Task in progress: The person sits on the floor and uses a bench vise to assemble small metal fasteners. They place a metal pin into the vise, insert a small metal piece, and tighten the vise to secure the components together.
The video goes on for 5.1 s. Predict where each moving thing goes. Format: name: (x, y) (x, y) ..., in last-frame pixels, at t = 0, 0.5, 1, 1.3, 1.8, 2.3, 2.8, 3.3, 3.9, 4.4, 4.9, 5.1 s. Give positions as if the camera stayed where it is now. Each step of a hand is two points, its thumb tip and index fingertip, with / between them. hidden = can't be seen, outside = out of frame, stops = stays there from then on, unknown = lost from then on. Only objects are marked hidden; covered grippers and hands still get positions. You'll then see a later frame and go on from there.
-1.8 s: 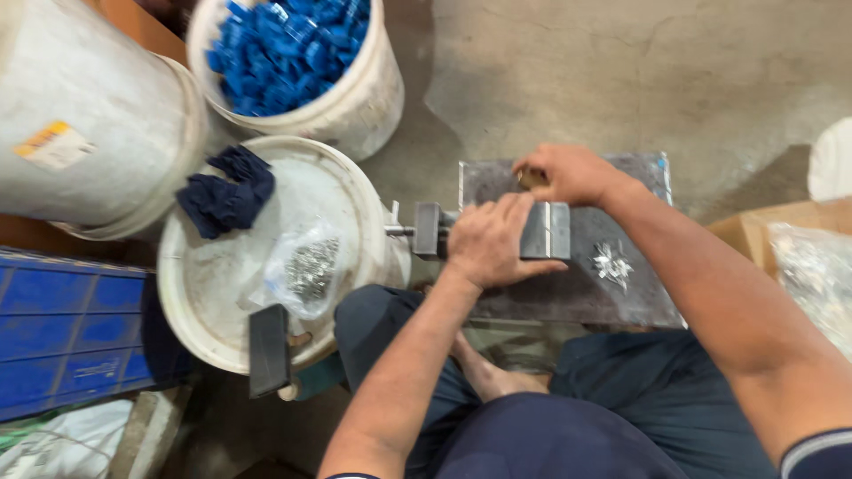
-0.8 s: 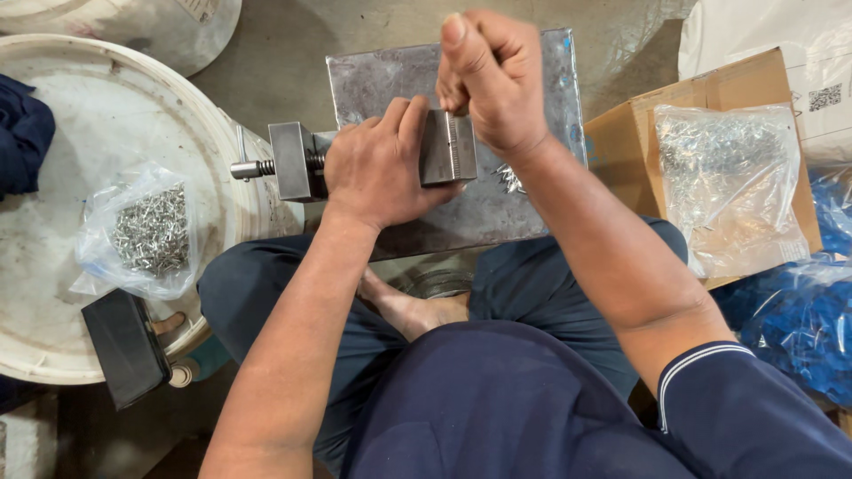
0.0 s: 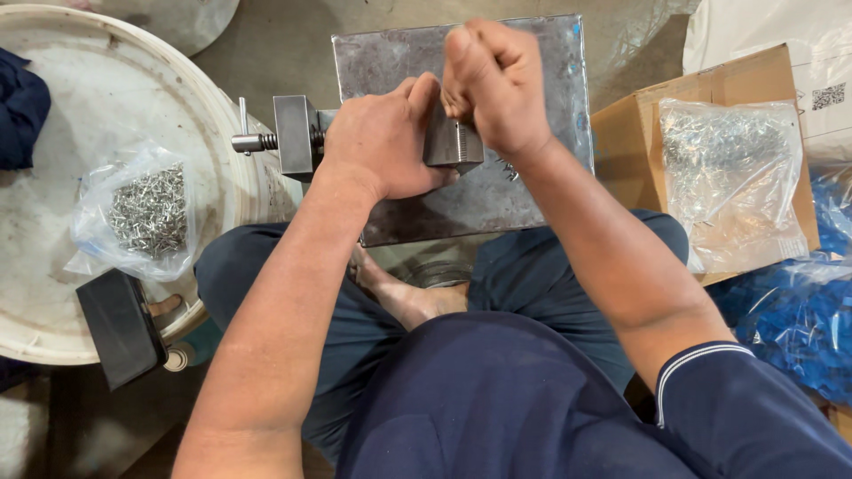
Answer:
steel vise: (378, 136) (368, 112) (387, 116) (387, 120) (400, 110) (387, 98) (383, 104) (382, 112) (337, 111) (369, 108) (386, 110) (387, 106)
small brass block: hidden hidden hidden hidden hidden (486, 34) (475, 49) (479, 50) (483, 50) (407, 63) stops
left hand: (455, 177)/(424, 99) (439, 155)/(414, 77) (450, 160)/(427, 82) (453, 164)/(431, 82) (471, 153)/(450, 75) (458, 147)/(431, 63) (452, 159)/(430, 68) (447, 161)/(423, 78) (364, 120)/(301, 56) (226, 50)/(243, 92) (243, 53)/(270, 95) (260, 75)/(271, 102)
right hand: (457, 29)/(467, 83) (445, 12)/(457, 71) (492, 66)/(494, 110) (491, 81)/(493, 124) (484, 18)/(491, 61) outside/(493, 8) outside/(482, 6) (490, 47)/(485, 95) (429, 9)/(436, 11) (405, 100)/(420, 43) (400, 147)/(436, 43) (404, 143)/(439, 37)

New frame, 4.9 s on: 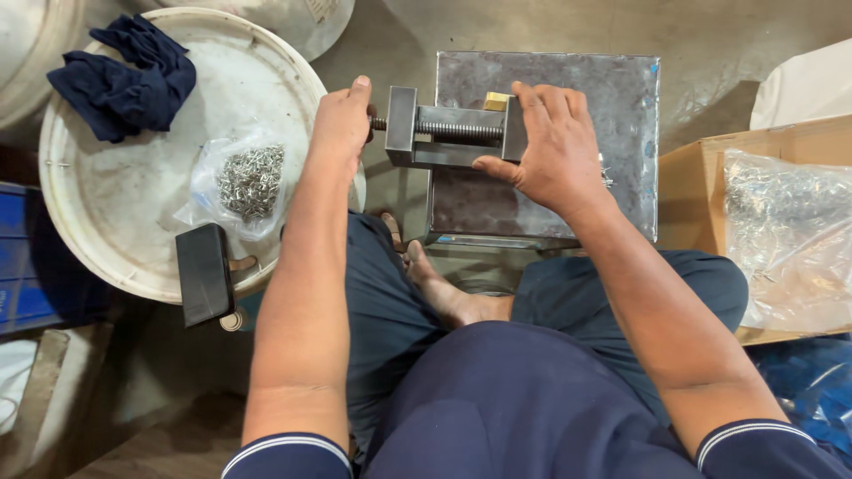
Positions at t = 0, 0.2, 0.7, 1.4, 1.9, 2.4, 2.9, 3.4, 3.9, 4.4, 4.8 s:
bunch of small metal pins: (537, 126) (537, 126) (537, 126) (537, 126) (537, 126) (537, 126) (529, 154) (521, 182) (513, 186) (517, 196) (502, 203)
left hand: (362, 76)/(375, 111) (371, 94)/(375, 116) (354, 126)/(352, 112) (364, 84)/(364, 67) (416, 189)/(422, 183) (480, 141)/(540, 168) (482, 134)/(548, 160) (478, 133)/(546, 174) (489, 159)/(538, 172) (515, 174)/(532, 182) (499, 177)/(519, 191)
right hand: (477, 165)/(522, 83) (481, 162)/(525, 79) (481, 158)/(526, 75) (473, 171)/(521, 83) (522, 185)/(570, 66) (519, 184)/(544, 87) (520, 186)/(539, 97) (514, 230)/(537, 145) (587, 214)/(603, 174) (582, 217)/(590, 184) (595, 208)/(601, 180)

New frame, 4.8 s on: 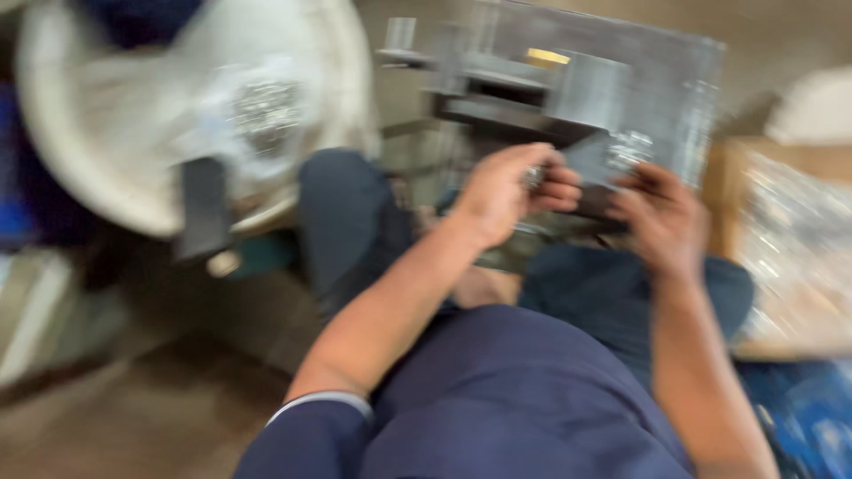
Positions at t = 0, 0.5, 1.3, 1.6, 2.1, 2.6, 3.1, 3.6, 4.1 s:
steel vise: (526, 90) (526, 90) (526, 90) (526, 90) (494, 87) stops
bunch of small metal pins: (534, 174) (236, 117) hidden hidden hidden hidden hidden hidden hidden
left hand: (538, 143)/(557, 162) (231, 86)/(242, 87) (233, 52)/(242, 61) (365, 88)/(369, 102) (380, 34)/(383, 35) (355, 35)/(364, 44) (368, 72)/(362, 44) (379, 76)/(379, 54) (364, 49)/(375, 47)
right hand: (626, 195)/(636, 168) (626, 191)/(637, 174) (629, 190)/(626, 179) (634, 172)/(636, 163) (607, 172)/(630, 155) (612, 162)/(622, 158) stops

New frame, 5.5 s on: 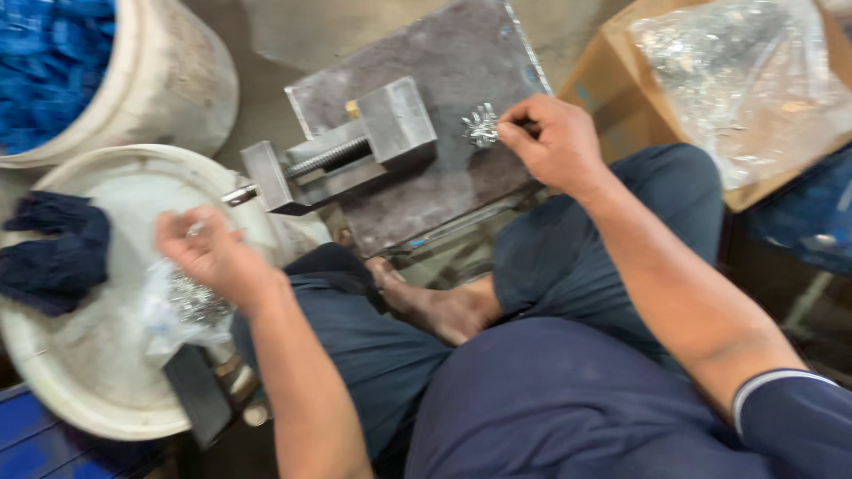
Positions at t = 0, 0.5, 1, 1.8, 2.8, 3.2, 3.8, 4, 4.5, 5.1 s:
small metal pin: hidden hidden (506, 157) (449, 169) (395, 101) stops
left hand: (202, 207)/(163, 205) (482, 175)/(469, 159) (480, 179)/(476, 162) (453, 178)/(460, 179) (452, 174)/(457, 165) (446, 175)/(453, 167) (425, 169)/(430, 171) (426, 172)/(430, 172) (440, 180)/(443, 167) (448, 183)/(450, 181)
right hand: (501, 128)/(506, 122) (511, 140)/(509, 132) (513, 148)/(516, 147) (467, 175)/(465, 167) (414, 99)/(415, 90) (419, 97)/(414, 83) (458, 172)/(457, 162) (453, 171)/(451, 161) (462, 161)/(462, 164) (462, 165)/(462, 167)

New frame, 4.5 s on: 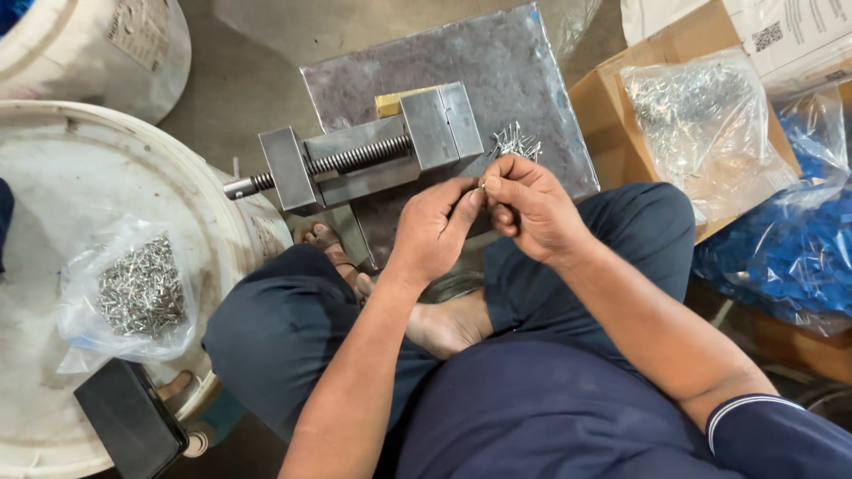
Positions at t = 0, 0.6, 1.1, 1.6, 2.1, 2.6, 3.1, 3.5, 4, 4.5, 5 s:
small metal pin: (481, 186) (480, 188) (483, 187) (450, 96) (449, 98) (450, 105) hidden hidden hidden hidden hidden
small metal pin: hidden hidden hidden hidden hidden hidden hidden hidden (509, 166) (483, 186) (488, 189)
left hand: (476, 197)/(477, 183) (483, 201)/(482, 199) (482, 201)/(477, 194) (481, 195)/(476, 181) (480, 195)/(475, 181) (478, 193)/(473, 176) (471, 200)/(466, 186) (473, 199)/(468, 185) (483, 201)/(475, 174) (493, 204)/(486, 194) (479, 197)/(475, 202)
right hand: (495, 179)/(493, 182) (495, 184)/(492, 186) (495, 184)/(495, 177) (457, 92)/(461, 84) (459, 92)/(460, 84) (483, 99)/(472, 86) (554, 156)/(553, 145) (520, 163)/(523, 155) (522, 158)/(521, 164) (493, 180)/(491, 180) (493, 185)/(491, 183)

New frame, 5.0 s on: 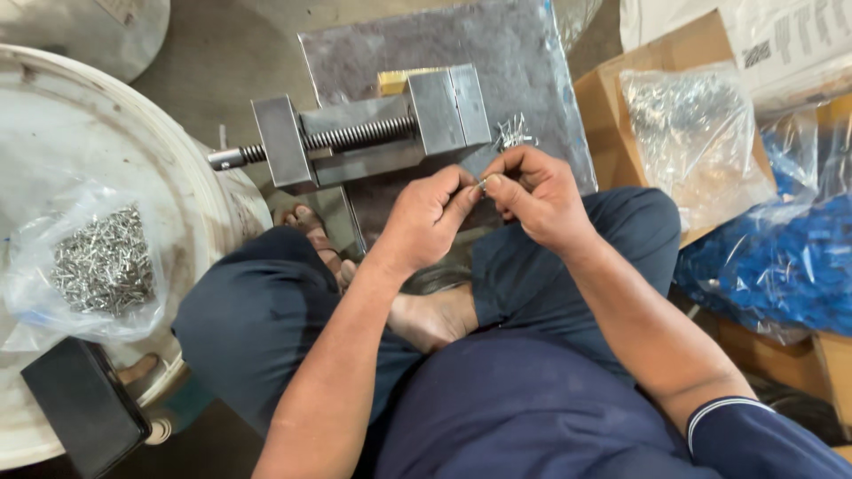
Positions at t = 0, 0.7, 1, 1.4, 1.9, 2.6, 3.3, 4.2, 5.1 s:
small metal pin: (485, 182) (458, 78) (458, 87) (458, 87) hidden hidden hidden hidden hidden
small metal pin: (477, 188) (480, 175) (477, 176) (470, 179) (459, 79) hidden hidden hidden hidden
small metal pin: hidden hidden hidden hidden hidden hidden hidden (514, 183) (461, 95)
left hand: (476, 189)/(471, 194) (472, 180)/(470, 192) (472, 179)/(470, 194) (466, 181)/(470, 194) (478, 188)/(477, 178) (470, 192)/(470, 179) (474, 193)/(472, 179) stops
right hand: (491, 178)/(489, 176) (464, 72)/(471, 67) (493, 82)/(490, 71) (478, 182)/(479, 171) (470, 75)/(471, 66) (544, 141)/(545, 134) (520, 169)/(528, 166) (525, 182)/(524, 182) (471, 91)/(477, 84)

